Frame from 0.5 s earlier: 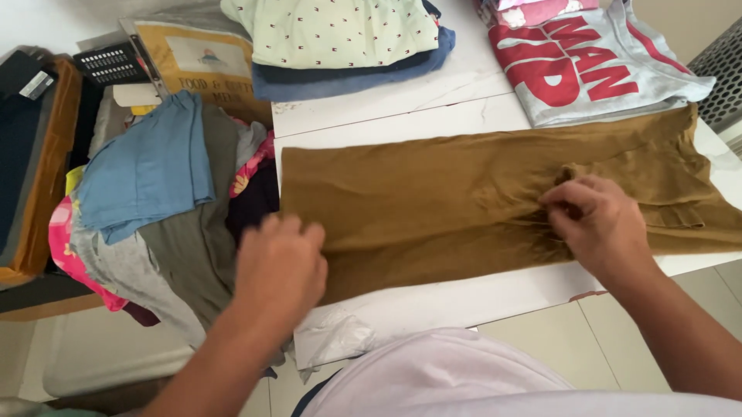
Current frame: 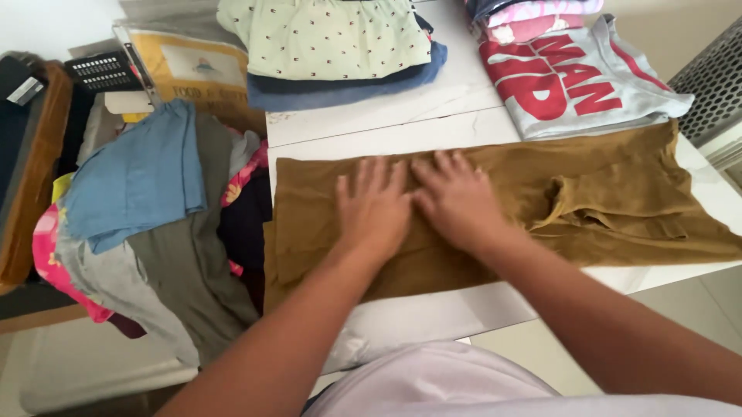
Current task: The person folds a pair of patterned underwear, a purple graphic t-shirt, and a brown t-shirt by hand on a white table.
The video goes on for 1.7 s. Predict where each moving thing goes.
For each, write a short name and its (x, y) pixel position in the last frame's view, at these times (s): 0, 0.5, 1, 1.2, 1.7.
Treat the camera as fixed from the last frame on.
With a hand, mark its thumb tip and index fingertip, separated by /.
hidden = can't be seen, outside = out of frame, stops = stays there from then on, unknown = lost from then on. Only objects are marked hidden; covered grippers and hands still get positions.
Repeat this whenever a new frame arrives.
brown t-shirt: (499, 211) (485, 208) (439, 213) (431, 207) (485, 193)
left hand: (392, 184)/(380, 157) (291, 216)/(262, 228) (228, 195)/(245, 201) (191, 153)/(206, 164) (508, 192)/(509, 197)
right hand: (420, 193)/(419, 156) (388, 208)/(384, 171) (426, 186)/(428, 149) (403, 205)/(402, 170) (528, 149)/(480, 170)

